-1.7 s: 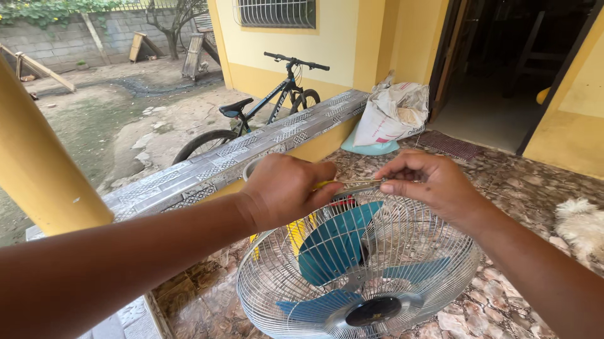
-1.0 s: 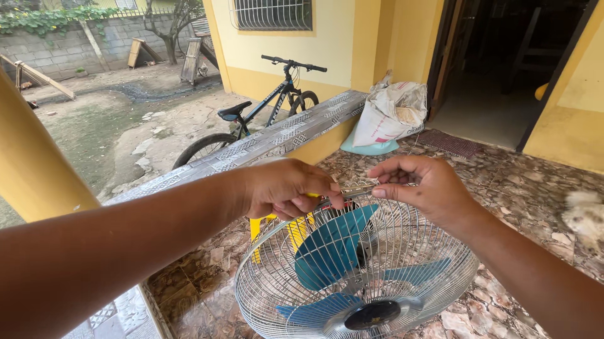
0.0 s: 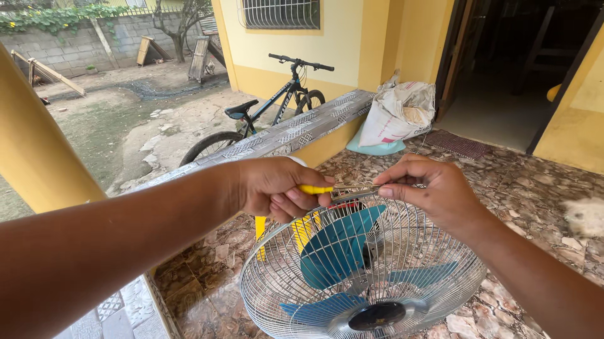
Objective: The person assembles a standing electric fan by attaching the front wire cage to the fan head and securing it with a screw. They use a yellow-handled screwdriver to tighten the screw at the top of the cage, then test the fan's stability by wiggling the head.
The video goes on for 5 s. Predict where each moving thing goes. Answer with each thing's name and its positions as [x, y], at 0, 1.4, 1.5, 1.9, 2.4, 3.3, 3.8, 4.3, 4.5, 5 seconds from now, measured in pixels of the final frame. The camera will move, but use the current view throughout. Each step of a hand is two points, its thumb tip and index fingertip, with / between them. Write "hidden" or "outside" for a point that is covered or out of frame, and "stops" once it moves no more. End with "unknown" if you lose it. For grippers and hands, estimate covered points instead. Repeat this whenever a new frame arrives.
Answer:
standing fan with blue blades and wire cage: [361, 271] [359, 267] [358, 265] [360, 267] [355, 273] [357, 287] [365, 276] [351, 304] [357, 301] [357, 297]
yellow-handled screwdriver: [321, 189] [338, 184] [341, 184] [344, 184] [297, 196] [229, 260] [239, 296] [230, 310] [241, 303] [257, 309]
left hand: [332, 181]/[321, 205] [336, 183]/[328, 196] [341, 187]/[331, 194] [339, 190]/[329, 186] [322, 215]/[307, 188] [230, 267]/[235, 263] [243, 298]/[242, 281] [241, 311]/[242, 303] [249, 306]/[250, 298] [263, 305]/[264, 292]
right hand: [382, 195]/[377, 184] [415, 189]/[412, 184] [414, 187]/[411, 183] [414, 190]/[408, 183] [408, 190]/[402, 184] [481, 232]/[471, 227] [471, 269]/[468, 253] [450, 285]/[441, 269] [455, 286]/[451, 270] [437, 302]/[434, 288]

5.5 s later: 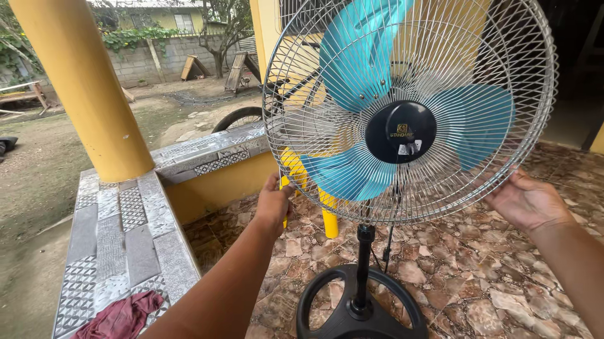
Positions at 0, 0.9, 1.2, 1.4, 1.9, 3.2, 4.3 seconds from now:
standing fan with blue blades and wire cage: [399, 122] [399, 127] [401, 127] [402, 127] [404, 126] [397, 160] [397, 160]
yellow-handled screwdriver: [284, 188] [277, 191] [272, 183] [263, 169] [270, 179] [200, 291] outside
left hand: [292, 186]/[290, 176] [287, 188]/[292, 190] [282, 179]/[286, 180] [273, 166]/[275, 160] [285, 178]/[288, 172] [229, 265]/[242, 272] outside
right hand: [508, 170]/[502, 158] [506, 185]/[502, 180] [527, 166]/[523, 153] [540, 145]/[534, 131] [527, 176]/[520, 158] [290, 251]/[283, 235] outside

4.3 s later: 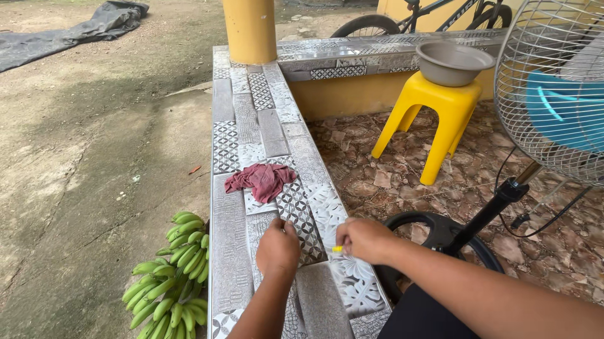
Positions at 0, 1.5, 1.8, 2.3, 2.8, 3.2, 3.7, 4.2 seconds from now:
yellow-handled screwdriver: [283, 231] [314, 266] [314, 266] hidden hidden hidden hidden hidden
yellow-handled screwdriver: [337, 249] [322, 254] [322, 254] hidden hidden hidden hidden hidden
left hand: [291, 223]/[289, 228] [417, 212]/[392, 171] [473, 213]/[448, 165] [541, 235]/[526, 177] [586, 260]/[587, 178] outside outside outside
right hand: [344, 253]/[342, 246] [459, 207]/[465, 175] [542, 211]/[565, 174] outside outside outside outside outside

